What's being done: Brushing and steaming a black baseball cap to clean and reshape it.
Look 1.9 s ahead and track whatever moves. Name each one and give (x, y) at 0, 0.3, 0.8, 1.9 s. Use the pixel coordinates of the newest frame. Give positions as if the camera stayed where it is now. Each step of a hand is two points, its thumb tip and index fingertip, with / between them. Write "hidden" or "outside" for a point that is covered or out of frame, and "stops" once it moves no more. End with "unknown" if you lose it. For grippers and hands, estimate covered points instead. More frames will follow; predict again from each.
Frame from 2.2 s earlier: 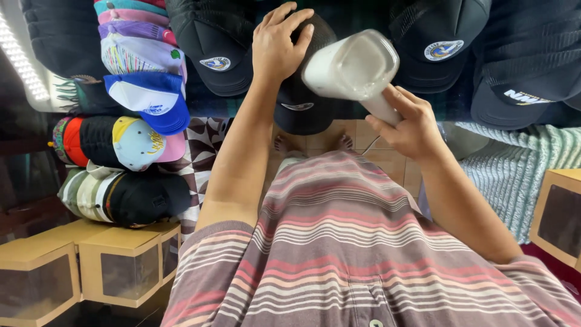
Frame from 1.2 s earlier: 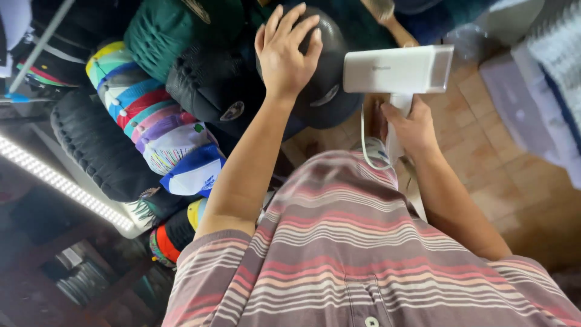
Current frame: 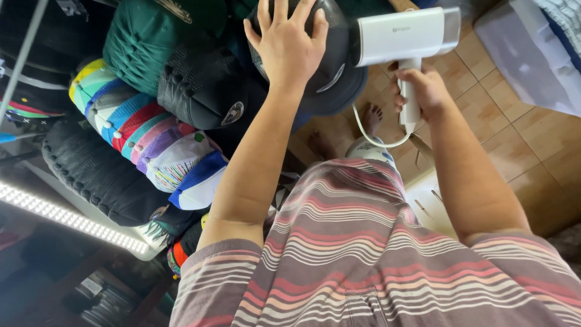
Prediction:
white handheld garment steamer: (407, 47) (404, 17) (396, 89) (404, 52)
left hand: (319, 16)/outside (318, 16)/outside (318, 16)/(311, 1) (318, 15)/(306, 6)
right hand: (399, 75)/(396, 71) (402, 42)/(399, 40) (382, 116)/(386, 113) (394, 73)/(391, 58)

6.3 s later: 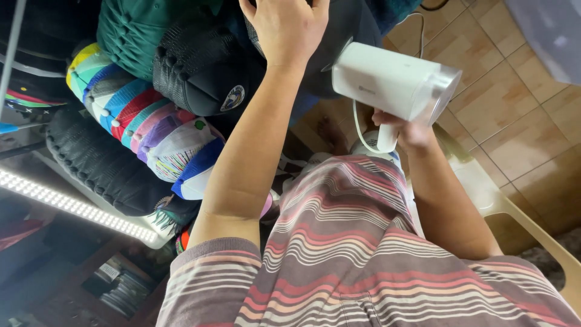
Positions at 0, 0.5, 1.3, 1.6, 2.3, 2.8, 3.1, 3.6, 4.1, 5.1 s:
white handheld garment steamer: (392, 87) (418, 46) (411, 48) (428, 28) outside outside outside outside outside outside
black mesh baseball cap: (329, 38) (323, 39) (315, 41) (313, 34) (313, 7) (309, 9) (315, 6) (315, 14) (311, 29) (313, 31)
right hand: (377, 121)/(385, 109) (393, 88)/(399, 75) (391, 85)/(392, 67) (410, 68)/(412, 43) outside outside outside outside outside outside

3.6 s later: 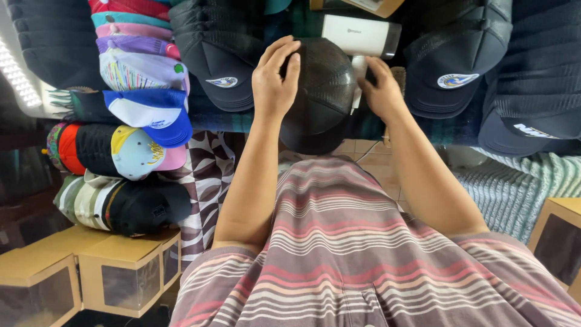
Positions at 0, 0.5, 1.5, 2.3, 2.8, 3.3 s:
left hand: (295, 56)/(299, 43) (275, 65)/(282, 48) (286, 107)/(267, 75) (277, 104)/(291, 104) (284, 110)/(301, 110) (285, 111)/(308, 111)
right hand: (361, 78)/(365, 57) (346, 78)/(345, 52) (355, 90)/(365, 67) (361, 106)/(357, 121) (358, 109)/(346, 114) (354, 108)/(338, 110)

